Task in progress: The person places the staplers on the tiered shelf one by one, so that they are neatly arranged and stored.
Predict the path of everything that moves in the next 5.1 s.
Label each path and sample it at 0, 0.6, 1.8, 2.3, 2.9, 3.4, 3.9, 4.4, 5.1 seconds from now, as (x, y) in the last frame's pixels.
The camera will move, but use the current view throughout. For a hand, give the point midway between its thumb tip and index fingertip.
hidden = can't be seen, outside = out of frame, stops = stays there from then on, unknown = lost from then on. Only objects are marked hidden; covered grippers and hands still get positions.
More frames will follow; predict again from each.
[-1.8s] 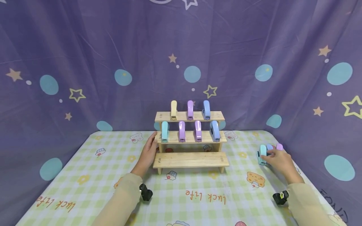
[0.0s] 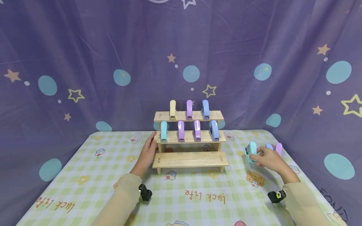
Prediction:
teal mini stapler: (252, 153) (238, 155) (187, 155) (176, 155) (172, 154) stops
right hand: (249, 155) (234, 159) (185, 160) (173, 159) (168, 158) (167, 158) (168, 157) (177, 156) (204, 157)

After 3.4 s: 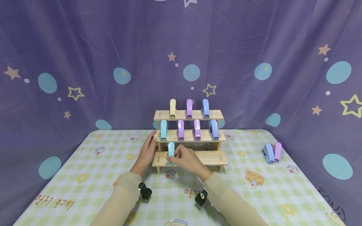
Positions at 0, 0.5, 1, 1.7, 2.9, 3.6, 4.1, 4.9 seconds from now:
right hand: (167, 157) (167, 156) (176, 155) (204, 156) (264, 149) (265, 151) (263, 155) (261, 159)

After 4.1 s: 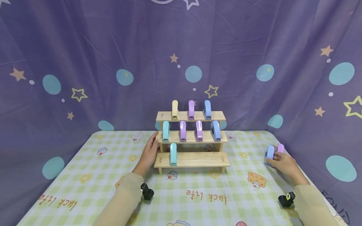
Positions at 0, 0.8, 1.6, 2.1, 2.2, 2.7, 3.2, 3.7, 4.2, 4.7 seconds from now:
blue mini stapler: (270, 155) (268, 157) (256, 155) (239, 153) (237, 153) (221, 154) (205, 155) (194, 154) (191, 154) (191, 154)
right hand: (265, 156) (264, 160) (252, 158) (236, 157) (233, 157) (219, 158) (203, 159) (191, 158) (187, 158) (187, 158)

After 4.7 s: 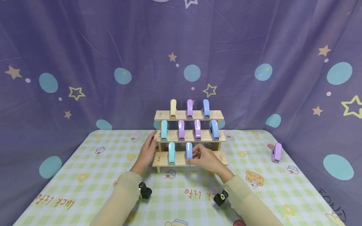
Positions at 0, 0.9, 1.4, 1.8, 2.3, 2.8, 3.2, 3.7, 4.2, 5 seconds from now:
right hand: (185, 157) (186, 155) (197, 156) (211, 156) (234, 151) (260, 147) (271, 149) (275, 151) (275, 153) (271, 154)

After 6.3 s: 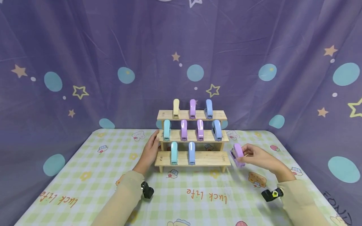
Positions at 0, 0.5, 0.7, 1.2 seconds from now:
purple mini stapler: (238, 155) (222, 156) (217, 155) (213, 154)
right hand: (235, 157) (220, 157) (215, 157) (209, 155)

